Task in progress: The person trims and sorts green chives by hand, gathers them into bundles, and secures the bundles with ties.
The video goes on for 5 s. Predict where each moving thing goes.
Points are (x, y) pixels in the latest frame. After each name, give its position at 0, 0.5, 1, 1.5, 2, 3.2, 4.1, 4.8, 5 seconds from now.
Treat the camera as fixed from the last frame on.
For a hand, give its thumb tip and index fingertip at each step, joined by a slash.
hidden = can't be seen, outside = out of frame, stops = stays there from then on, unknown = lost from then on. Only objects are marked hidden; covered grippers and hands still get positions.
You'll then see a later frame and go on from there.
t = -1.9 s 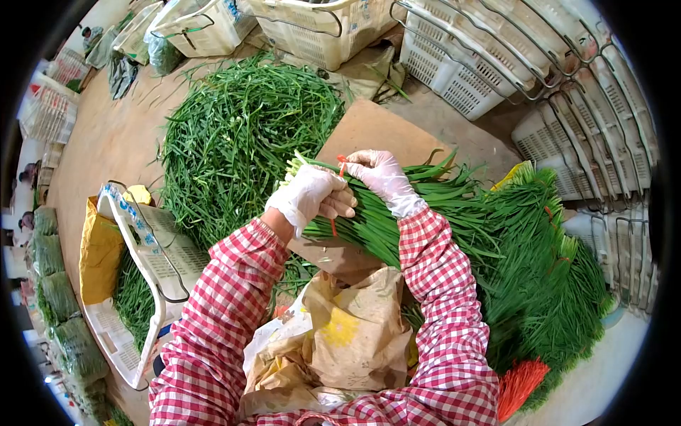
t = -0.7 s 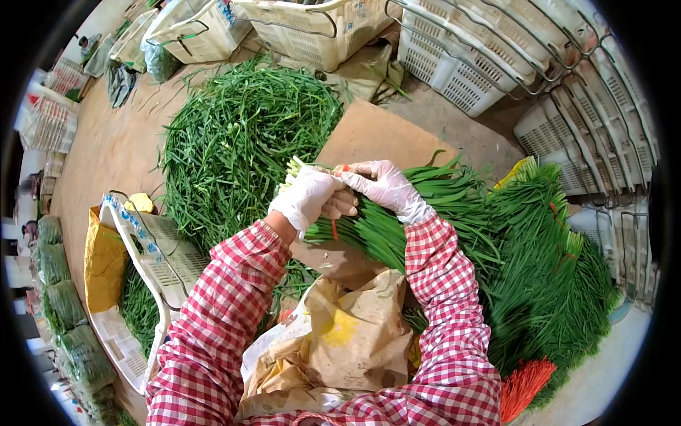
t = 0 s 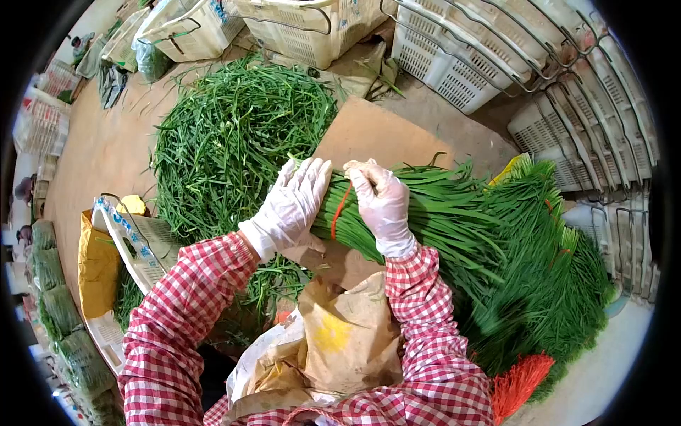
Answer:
thick bundle of green chives: (404, 211) (377, 220) (388, 222) (371, 182) (387, 197) (378, 190) (382, 196) (404, 181) (397, 193)
red plastic tie strip: (342, 204) (325, 231) (311, 231) (311, 191) (294, 212) (309, 192) (330, 212) (300, 220) (337, 242)
left hand: (320, 250)/(325, 166) (313, 273)/(285, 209) (318, 260)/(326, 230) (303, 163)/(309, 159) (276, 189)/(306, 182) (281, 166)/(307, 142) (322, 235)/(302, 190) (316, 250)/(285, 206) (300, 253)/(278, 209)
right hand: (351, 172)/(351, 169) (342, 234)/(340, 232) (314, 240)/(314, 238) (323, 243)/(318, 232) (294, 262)/(302, 232) (318, 205)/(320, 193) (331, 263)/(341, 255) (302, 148)/(307, 147) (255, 84)/(269, 77)

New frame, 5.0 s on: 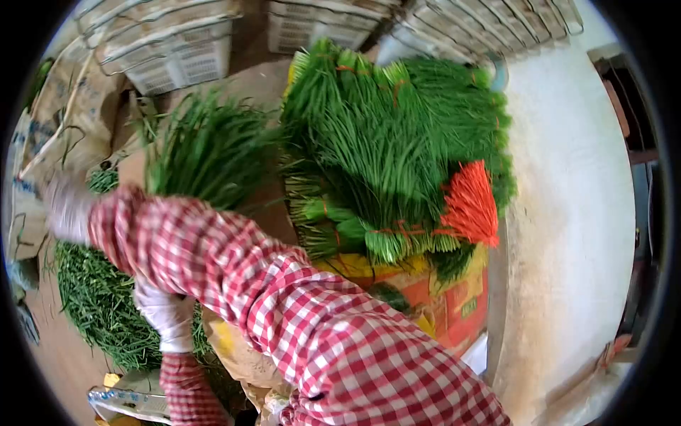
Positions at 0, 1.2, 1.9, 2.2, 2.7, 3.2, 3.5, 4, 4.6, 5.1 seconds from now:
thick bundle of green chives: (202, 176) (352, 158) (363, 175) (363, 175) (363, 175) (363, 175) (363, 175) (363, 175) hidden hidden
red plastic tie strip: (196, 249) (368, 198) (371, 210) (371, 210) (371, 210) (371, 210) (371, 210) hidden hidden hidden
red plastic tie strip: hidden hidden hidden hidden hidden hidden (413, 197) (198, 284) (192, 221) (181, 247)
left hand: (181, 281)/(142, 267) (370, 259)/(343, 232) (328, 282)/(296, 258) (232, 321)/(210, 292) (267, 330)/(239, 296) (161, 396)/(150, 376) (213, 399)/(213, 388) (229, 307)/(239, 299) outside outside
right hand: (62, 208)/(65, 194) (359, 218)/(375, 195) (436, 235)/(437, 237) (465, 229)/(466, 224) (474, 218)/(474, 216) (453, 218)/(456, 220) (420, 209)/(423, 212) (167, 213)/(166, 222) (188, 161)/(203, 157) outside

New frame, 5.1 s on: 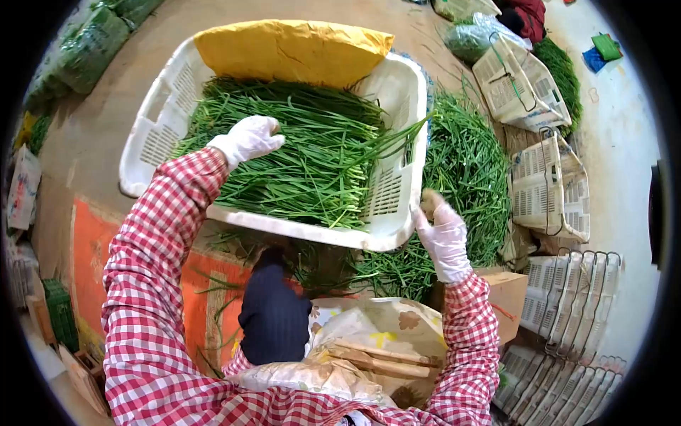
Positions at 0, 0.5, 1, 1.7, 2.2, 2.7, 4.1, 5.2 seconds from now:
loose bunch of green chives: hidden hidden (290, 186) (295, 192) (248, 120) (257, 122) outside (288, 390)
a few chive stalks: (399, 138) (395, 135) (468, 129) (530, 253) (408, 120) hidden hidden hidden
left hand: (281, 141)/(274, 131) (292, 195)/(306, 154) (306, 201)/(322, 184) (307, 206)/(311, 193) (242, 127)/(246, 129) (252, 131)/(258, 131) unknown
right hand: (420, 204)/(431, 194) (418, 110)/(421, 116) (539, 120)/(529, 117) (584, 261)/(589, 249) (384, 116)/(388, 114) (315, 77)/(286, 85) (568, 370)/(593, 293) (338, 392)/(348, 362)

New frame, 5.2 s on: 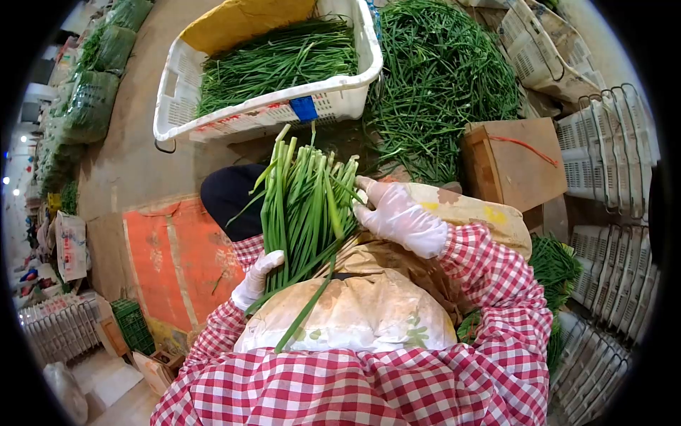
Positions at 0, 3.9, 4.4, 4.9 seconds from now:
right hand: (353, 207)/(355, 171) (405, 80)/(398, 97) (368, 194)/(359, 182) (410, 100)/(421, 81)

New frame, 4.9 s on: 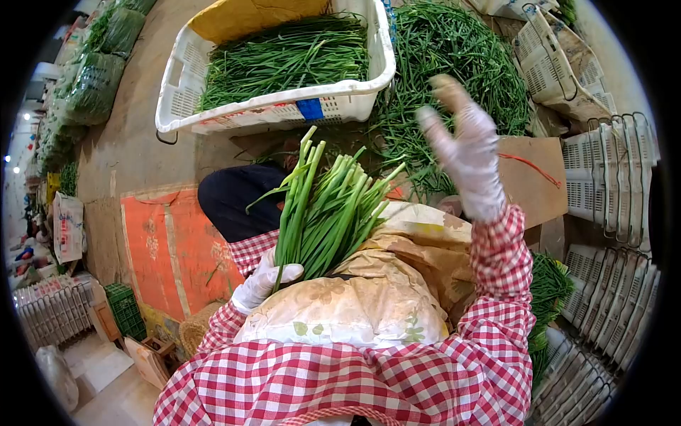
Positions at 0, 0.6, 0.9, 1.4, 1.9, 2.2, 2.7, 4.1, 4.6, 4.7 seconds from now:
loose bunch of green chives: (315, 225) (321, 224) (325, 218) (325, 222) (332, 227) (334, 224) (347, 235) (319, 222) (317, 217) (318, 216)
right hand: (422, 121)/(435, 101) (374, 157)/(379, 159) (399, 131)/(412, 106) (367, 147)/(378, 149) (365, 165)/(359, 148) (392, 145)/(390, 155) (347, 204)/(355, 184) (379, 145)/(385, 149) (380, 201)/(394, 175) (371, 207)/(399, 166)

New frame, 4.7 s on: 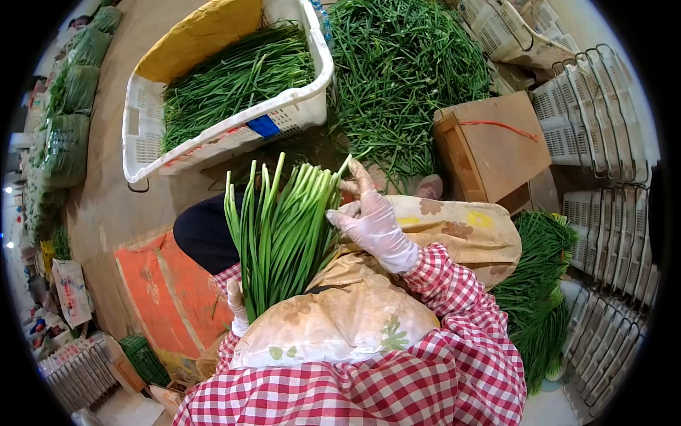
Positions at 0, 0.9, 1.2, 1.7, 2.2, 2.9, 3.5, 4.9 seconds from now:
loose bunch of green chives: (282, 234) (288, 236) (290, 237) (308, 197) (306, 214) (300, 232) (321, 240) (327, 261)
right hand: (332, 212)/(352, 164) (331, 185)/(338, 175) (401, 159)/(400, 151) (323, 144)/(290, 146) (314, 139)/(284, 152) (356, 171)/(348, 164) (324, 118)/(336, 114) (304, 220)/(317, 210)

